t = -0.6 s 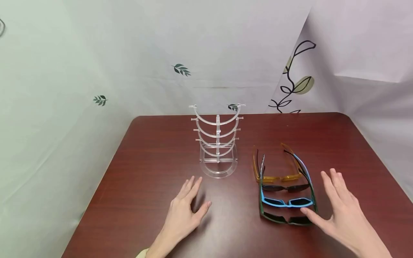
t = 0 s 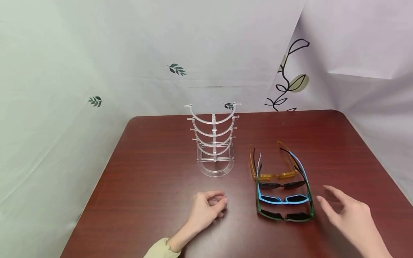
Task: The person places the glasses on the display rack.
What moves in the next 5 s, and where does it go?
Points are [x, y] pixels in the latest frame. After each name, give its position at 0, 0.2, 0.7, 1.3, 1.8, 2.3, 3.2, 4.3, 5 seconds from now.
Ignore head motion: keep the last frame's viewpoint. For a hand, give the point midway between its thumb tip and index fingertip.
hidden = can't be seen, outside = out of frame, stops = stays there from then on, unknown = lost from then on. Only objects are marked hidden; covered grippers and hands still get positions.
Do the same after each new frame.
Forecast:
left hand: [224, 199] [233, 201] [247, 204] [254, 209] [257, 209] [259, 209] [260, 208] [260, 209] [255, 206]
right hand: [323, 196] [323, 199] [319, 203] [316, 211] [314, 211] [313, 211] stops

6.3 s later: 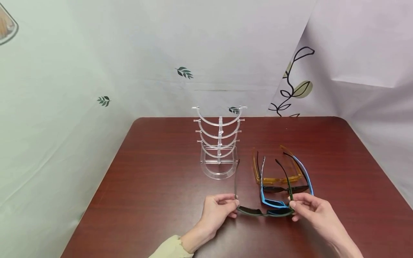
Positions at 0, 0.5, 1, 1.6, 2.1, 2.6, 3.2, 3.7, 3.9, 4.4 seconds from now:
dark green sunglasses: [265, 214] [255, 211] [245, 206] [238, 203] [233, 199] [227, 190] [223, 182] [222, 177] [221, 175] [220, 171]
left hand: [237, 203] [227, 200] [217, 195] [210, 193] [205, 188] [200, 181] [197, 173] [196, 168] [196, 167] [195, 163]
right hand: [290, 204] [279, 199] [269, 193] [261, 191] [255, 185] [248, 177] [243, 169] [242, 164] [240, 163] [239, 159]

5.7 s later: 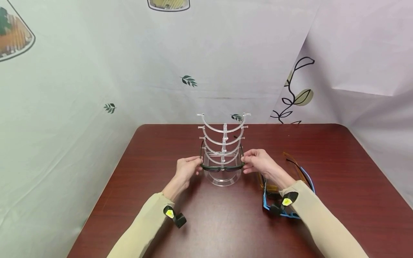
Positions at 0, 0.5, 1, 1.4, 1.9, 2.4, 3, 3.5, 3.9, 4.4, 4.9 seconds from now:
left hand: [198, 161] [199, 159] [199, 159] [200, 159] [200, 159] [200, 159] [200, 160] [197, 160] [194, 160] [188, 162] [188, 168]
right hand: [240, 159] [240, 158] [240, 158] [239, 158] [239, 158] [239, 159] [240, 158] [241, 156] [244, 154] [251, 154] [260, 156]

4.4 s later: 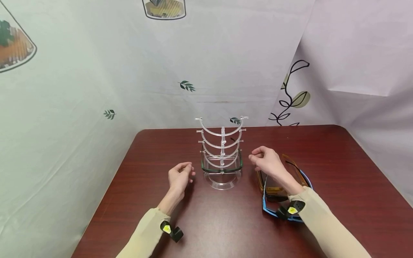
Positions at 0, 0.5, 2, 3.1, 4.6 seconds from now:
left hand: [188, 166] [188, 172] [220, 188] [229, 188] [254, 198]
right hand: [250, 157] [259, 158] [286, 178] [310, 191] [324, 208]

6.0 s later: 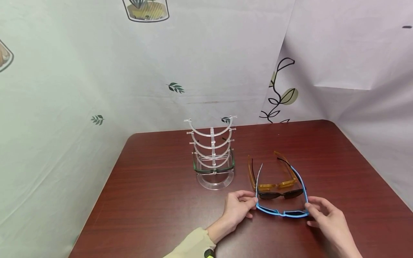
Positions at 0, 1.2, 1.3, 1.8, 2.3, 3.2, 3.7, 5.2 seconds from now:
blue sunglasses: [281, 214] [282, 215] [282, 215] [281, 214] [279, 215] [270, 216] [264, 214] [244, 209]
left hand: [257, 201] [258, 201] [258, 202] [256, 201] [253, 201] [242, 203] [235, 202] [214, 201]
right hand: [307, 204] [307, 203] [308, 202] [307, 202] [302, 201] [293, 199] [286, 195] [264, 189]

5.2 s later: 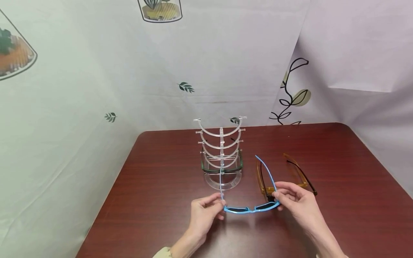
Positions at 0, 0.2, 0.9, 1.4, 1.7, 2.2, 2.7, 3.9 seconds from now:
blue sunglasses: [252, 211] [249, 210] [240, 203] [235, 198] [235, 195] [233, 190] [229, 185] [226, 174]
left hand: [222, 201] [219, 200] [211, 194] [207, 188] [206, 186] [204, 182] [202, 176] [199, 167]
right hand: [273, 191] [270, 190] [261, 184] [256, 180] [255, 178] [253, 174] [250, 169] [247, 161]

